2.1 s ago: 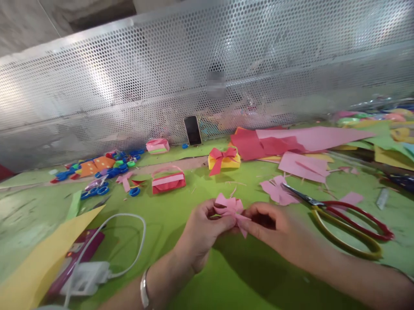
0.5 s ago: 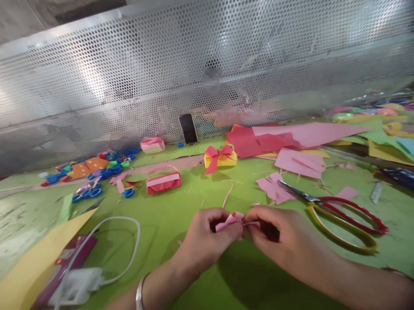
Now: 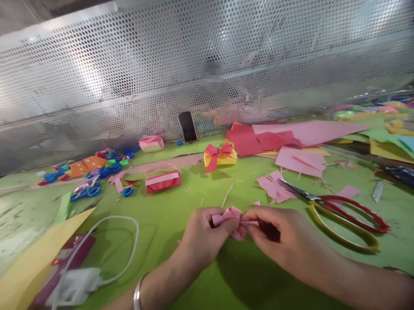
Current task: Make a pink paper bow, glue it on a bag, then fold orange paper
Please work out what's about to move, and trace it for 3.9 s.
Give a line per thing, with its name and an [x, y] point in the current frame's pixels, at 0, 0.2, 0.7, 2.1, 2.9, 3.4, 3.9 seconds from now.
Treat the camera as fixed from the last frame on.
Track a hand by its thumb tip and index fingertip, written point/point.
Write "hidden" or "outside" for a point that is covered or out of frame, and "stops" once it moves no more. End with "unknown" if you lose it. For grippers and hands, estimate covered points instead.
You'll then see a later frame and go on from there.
pink paper bow: [233, 221] [233, 222] [233, 220] [234, 221] [239, 212] [240, 219] [236, 230]
left hand: [242, 219]/[245, 235] [243, 219]/[246, 235] [240, 219]/[244, 235] [246, 219]/[243, 237] [249, 231]/[247, 220] [225, 202]/[230, 207] [236, 216]/[238, 227]
right hand: [248, 224]/[241, 233] [249, 224]/[241, 234] [249, 222]/[242, 235] [239, 215]/[237, 223] [244, 207]/[255, 223] [246, 208]/[254, 223] [240, 221]/[252, 235]

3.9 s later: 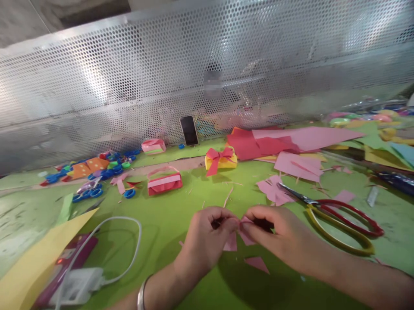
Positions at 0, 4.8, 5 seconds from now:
pink paper bow: [237, 232] [240, 222] [242, 221]
blue glue gun: [397, 182] [317, 246] [320, 243]
left hand: [236, 218]/[239, 229] [228, 224]/[237, 240] [224, 221]/[234, 233]
right hand: [241, 222]/[252, 237] [325, 278]/[330, 280] [323, 276]/[332, 285]

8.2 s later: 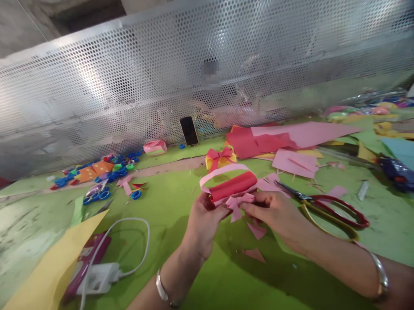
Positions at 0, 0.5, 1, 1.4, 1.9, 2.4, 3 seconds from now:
pink paper bow: [239, 204] [240, 203] [240, 202] [240, 203] [226, 197] [236, 205] [236, 205]
red paper bag: [232, 189] [234, 189] [236, 190] [236, 190] [223, 188] [238, 196] [233, 199]
left hand: [234, 206]/[228, 189] [236, 209]/[231, 192] [237, 210]/[235, 196] [241, 210]/[234, 196] [227, 197]/[221, 189] [244, 206]/[233, 192] [232, 195]/[229, 193]
right hand: [236, 205]/[244, 213] [237, 204]/[244, 213] [240, 204]/[248, 214] [239, 203]/[250, 213] [235, 208]/[245, 197] [237, 202]/[243, 183] [255, 174]/[254, 182]

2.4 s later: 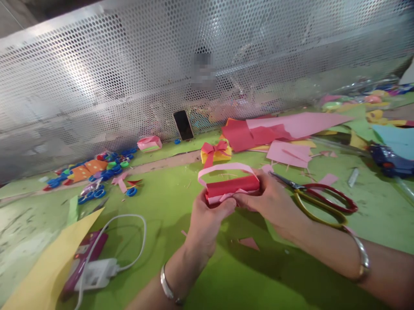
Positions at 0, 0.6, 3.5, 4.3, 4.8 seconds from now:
pink paper bow: [230, 197] [230, 197] [213, 86] [208, 134] [204, 134]
red paper bag: [232, 189] [227, 192] [223, 84] [208, 133] [204, 132]
left hand: [238, 198]/[227, 185] [225, 188]/[223, 186] [216, 187]/[220, 194] [221, 197]/[221, 194] [230, 211]/[233, 204]
right hand: [231, 194]/[237, 175] [248, 166]/[247, 174] [254, 3]/[239, 30] [203, 115]/[205, 115] [206, 119]/[208, 118]

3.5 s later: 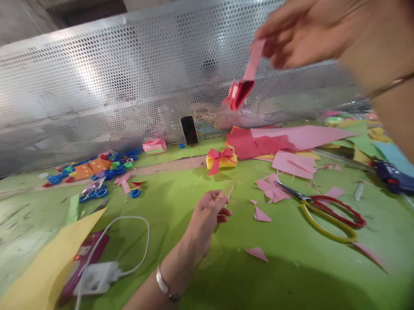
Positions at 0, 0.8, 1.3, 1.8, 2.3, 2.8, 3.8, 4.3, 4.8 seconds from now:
pink paper bow: [232, 95] [216, 140] [212, 136] stops
red paper bag: [241, 94] [216, 139] [211, 135] stops
yellow paper bag with red bow: [221, 159] [221, 159] [221, 159] [221, 159] [221, 159] [203, 167] [162, 155] [161, 151] [161, 151]
left hand: [224, 193]/[228, 199] [229, 203]/[228, 200] [238, 218]/[242, 210] [262, 226]/[255, 246] [250, 214]/[248, 235] [237, 211]/[232, 227] unknown
right hand: [271, 25]/[255, 47] [210, 121]/[212, 121] [212, 125]/[214, 125] [223, 124]/[225, 123] [242, 155]/[244, 156] [217, 158]/[218, 158] [165, 137]/[169, 138] [177, 144]/[180, 143] [303, 188]/[291, 186]

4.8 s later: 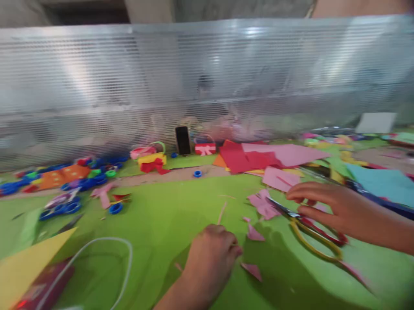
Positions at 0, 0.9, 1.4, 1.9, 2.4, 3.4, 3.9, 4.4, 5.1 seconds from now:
red and yellow scissors: [307, 229] [356, 230] [388, 225] stops
large pink paper sheet: [285, 154] [285, 154] [285, 154] [285, 154] [285, 154] [285, 154] [279, 152] [276, 152] [257, 121]
red paper piece: [262, 160] [262, 160] [262, 160] [262, 160] [262, 157] [297, 173] [309, 172] stops
folded pink paper cutout: [264, 204] [264, 204] [264, 204] [275, 192] [311, 197] stops
triangular pink paper scrap: [252, 271] hidden hidden [185, 221] stops
left hand: [238, 244]/[237, 254] [237, 251]/[232, 220] [213, 232]/[208, 208] [229, 237]/[222, 216] [209, 229]/[235, 219] [227, 225]/[236, 218] [223, 227]/[235, 220] [223, 231]/[237, 223] [225, 217]/[228, 213]
right hand: [297, 207]/[285, 204] [391, 248]/[368, 232] [318, 233]/[294, 213] [286, 212]/[265, 212] [277, 168]/[274, 162] [283, 171]/[281, 167] [244, 164]/[246, 159] [244, 164]/[246, 159] [275, 139]/[274, 139]

